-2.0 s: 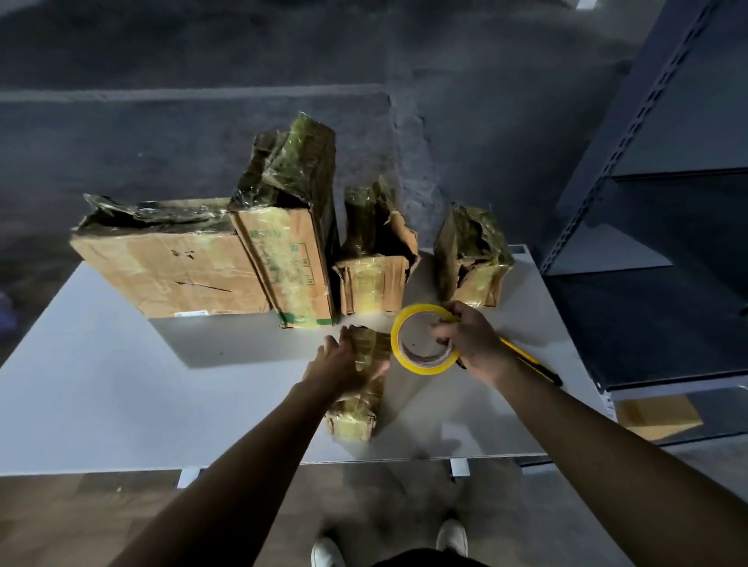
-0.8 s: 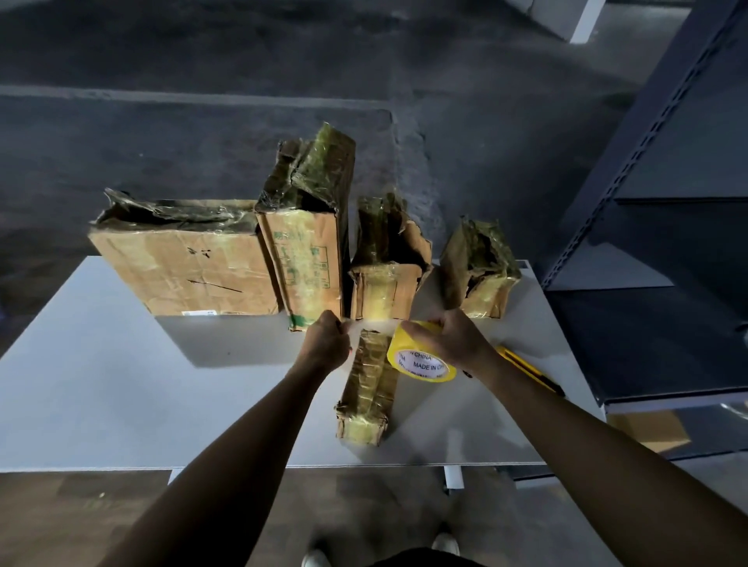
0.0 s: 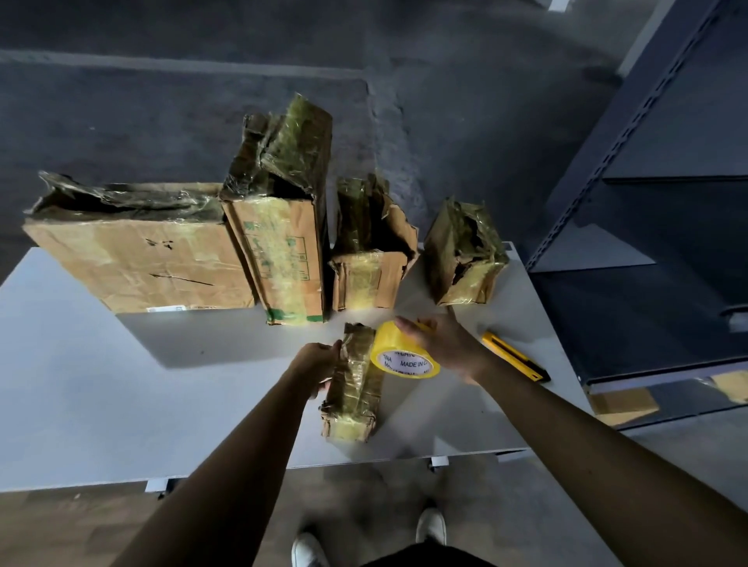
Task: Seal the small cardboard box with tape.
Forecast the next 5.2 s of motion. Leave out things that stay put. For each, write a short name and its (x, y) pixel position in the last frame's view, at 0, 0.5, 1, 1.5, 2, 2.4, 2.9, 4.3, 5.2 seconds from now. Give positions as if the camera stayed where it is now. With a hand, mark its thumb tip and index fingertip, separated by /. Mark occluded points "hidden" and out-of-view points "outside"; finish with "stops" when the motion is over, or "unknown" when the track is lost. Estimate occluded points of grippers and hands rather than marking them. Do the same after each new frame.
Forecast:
small taped cardboard box: (353, 385) (353, 392) (359, 390) (356, 394) (354, 385) (355, 388) (351, 388) (375, 389) (382, 385)
yellow tape roll: (404, 350) (408, 351) (406, 351) (390, 345) (407, 362) (394, 357) (396, 359) (411, 364) (422, 361)
left hand: (341, 337)/(340, 363) (357, 339)/(361, 326) (399, 391)/(366, 322) (378, 370)/(353, 324) (371, 368)/(373, 326) (359, 348)/(355, 320) (368, 340)/(371, 321) (388, 336)/(364, 330) (422, 377)/(412, 343)
right hand: (394, 319)/(423, 338) (397, 321)/(419, 343) (398, 320)/(419, 350) (389, 318)/(425, 346) (409, 331)/(438, 356) (403, 331)/(418, 356) (391, 332)/(412, 355) (455, 340)/(464, 328) (458, 361)/(460, 362)

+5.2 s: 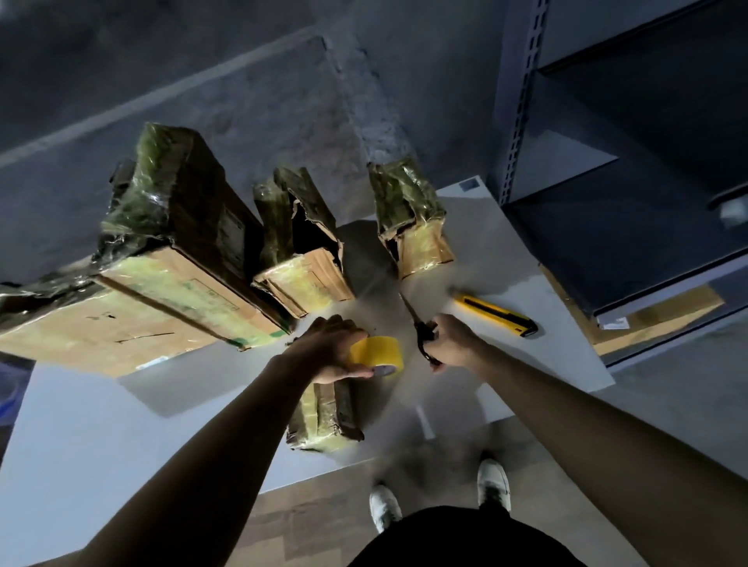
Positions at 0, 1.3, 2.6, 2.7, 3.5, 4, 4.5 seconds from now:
yellow tape roll: (376, 355) (374, 332) (381, 337) (380, 336) (382, 320) (404, 338) (405, 335)
black-handled scissors: (422, 331) (393, 413) (373, 396) (374, 395) (422, 364) (424, 373) (424, 371)
left hand: (375, 374)/(366, 337) (367, 341)/(361, 336) (369, 343)/(365, 338) (369, 342)/(363, 338) (377, 342)/(361, 320) (371, 351)/(386, 330) (298, 351)/(278, 344)
right hand: (423, 341)/(426, 340) (387, 419)/(397, 432) (361, 405)/(366, 407) (360, 404)/(368, 406) (422, 379)/(438, 359) (429, 365)/(440, 351) (352, 354)/(350, 352)

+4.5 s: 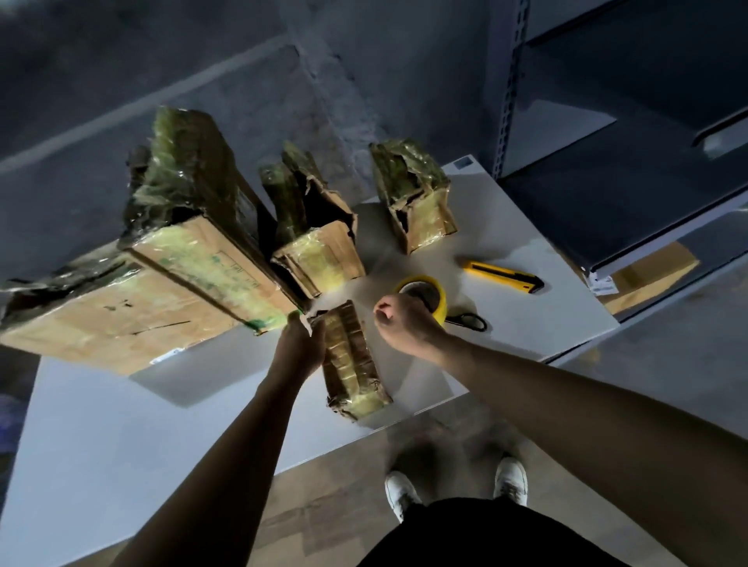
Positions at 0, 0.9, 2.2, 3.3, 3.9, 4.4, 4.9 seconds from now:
small taped cardboard box: (348, 362) (345, 366) (338, 342) (334, 351) stops
yellow tape roll: (421, 300) (421, 300) (418, 298) (331, 296) (302, 320) (297, 342) (297, 345)
left hand: (324, 319)/(302, 317) (328, 331)/(331, 341) (342, 305)/(336, 295) (290, 280)/(295, 287) (208, 320)/(217, 328) (258, 382)/(256, 397) (290, 375)/(302, 389)
right hand: (377, 316)/(374, 316) (345, 317)/(355, 341) (411, 323)/(404, 304) (321, 296)/(314, 289) (257, 318)/(306, 311) (250, 340)/(293, 331) (269, 336)/(295, 335)

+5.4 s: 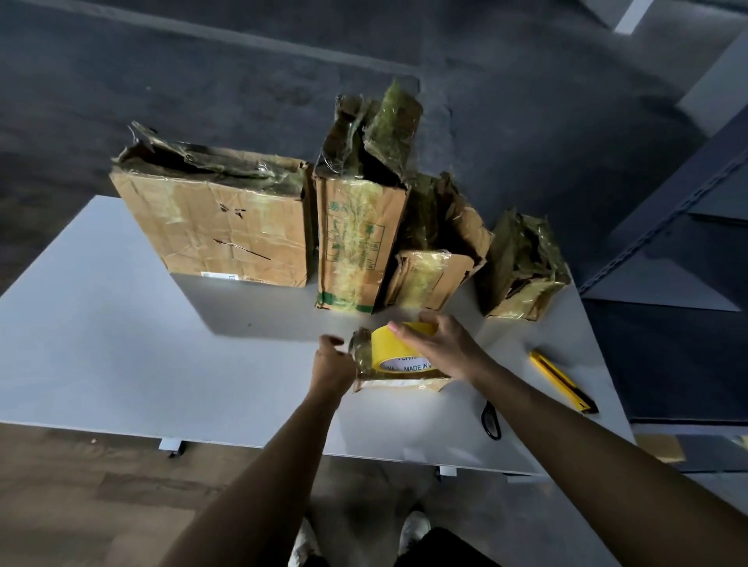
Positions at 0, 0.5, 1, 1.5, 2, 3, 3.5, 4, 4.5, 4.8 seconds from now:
small taped cardboard box: (397, 369) (401, 368) (404, 361) (397, 364) (397, 368) (379, 370) (381, 364) (377, 363) (422, 360) (407, 356)
yellow tape roll: (404, 348) (409, 342) (444, 340) (438, 340) (429, 332) (444, 341) (466, 350) (454, 358) (479, 324) (455, 311)
left hand: (345, 360)/(342, 341) (390, 385)/(381, 320) (382, 377)/(387, 332) (385, 309)/(378, 323) (384, 342)/(393, 320) (410, 323)/(403, 325) (410, 313)/(391, 343) (439, 383)/(420, 330) (443, 357)/(437, 315) (411, 352)/(411, 291)
right hand: (393, 322)/(408, 343) (413, 308)/(420, 337) (437, 296)/(450, 327) (432, 297)/(462, 332) (439, 294)/(445, 325) (452, 304)/(469, 330) (471, 317)/(491, 333) (472, 322)/(480, 349) (500, 278)/(484, 290) (460, 261)/(451, 294)

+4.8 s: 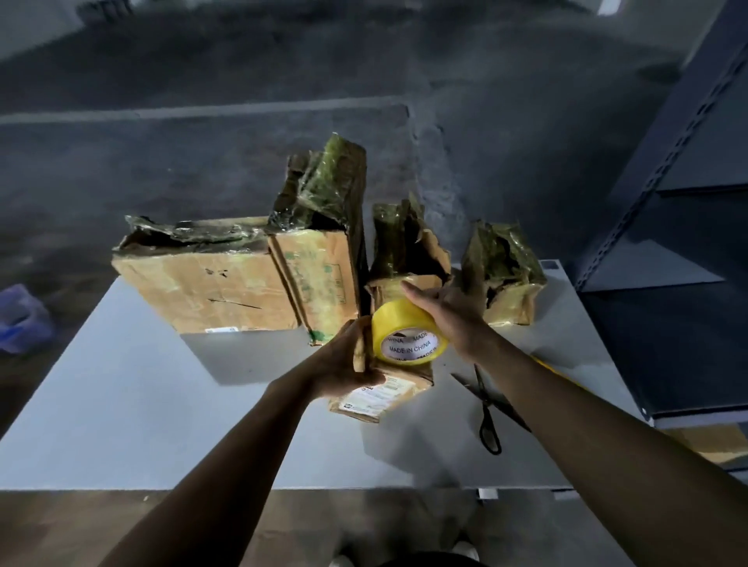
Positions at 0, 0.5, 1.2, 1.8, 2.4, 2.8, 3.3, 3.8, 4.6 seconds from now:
small taped cardboard box: (381, 381) (354, 393) (351, 392) (358, 399) (357, 396) (357, 394) (355, 397) (377, 395) (373, 404)
yellow tape roll: (408, 332) (337, 351) (370, 353) (355, 353) (411, 356) (424, 350) (410, 375) (434, 361) (354, 367)
left hand: (381, 377)/(377, 318) (348, 399)/(346, 349) (343, 375)/(337, 355) (332, 353)/(332, 353) (371, 330)/(368, 334) (377, 332)/(368, 355) (376, 338)/(378, 340) (403, 386)/(397, 339) (341, 412)/(336, 368)
right hand: (399, 286)/(406, 316) (326, 317)/(353, 347) (345, 313)/(385, 331) (358, 307)/(389, 341) (416, 306)/(418, 326) (421, 315)/(410, 317) (397, 335)/(431, 363) (431, 313)/(456, 345) (343, 334)/(368, 361)

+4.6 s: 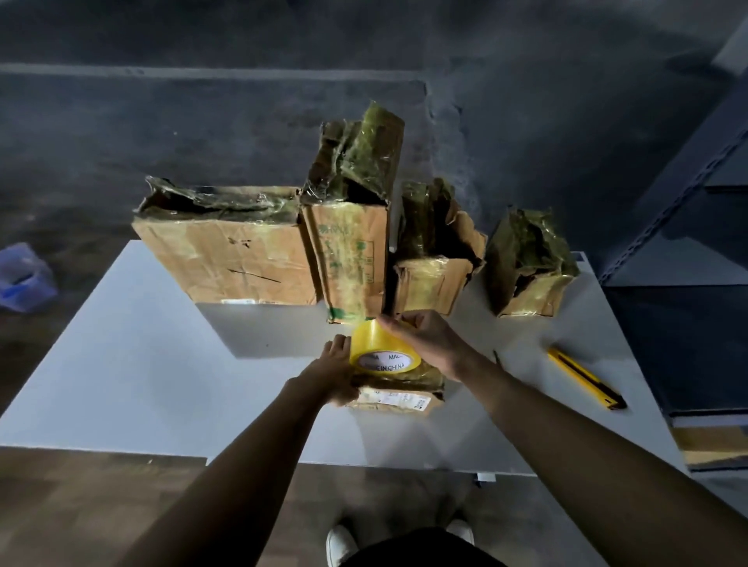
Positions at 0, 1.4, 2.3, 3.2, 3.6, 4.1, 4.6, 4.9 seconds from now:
small taped cardboard box: (395, 386) (400, 390) (396, 381) (395, 381) (402, 378) (417, 363) (416, 372) (412, 363)
yellow tape roll: (385, 348) (432, 356) (478, 370) (469, 391) (482, 368) (444, 308) (416, 324) (467, 323)
left hand: (363, 391)/(358, 348) (398, 347)/(392, 333) (433, 333)/(418, 353) (475, 392)/(453, 356) (452, 394)/(448, 343) (420, 355)/(409, 301) (414, 373)/(405, 327) (403, 369)/(391, 337)
right hand: (378, 314)/(396, 343) (405, 322)/(443, 345) (465, 332)/(504, 357) (463, 371)/(466, 369) (478, 322)/(510, 354) (441, 261)/(459, 299) (411, 281)/(418, 311) (441, 273)/(485, 299)

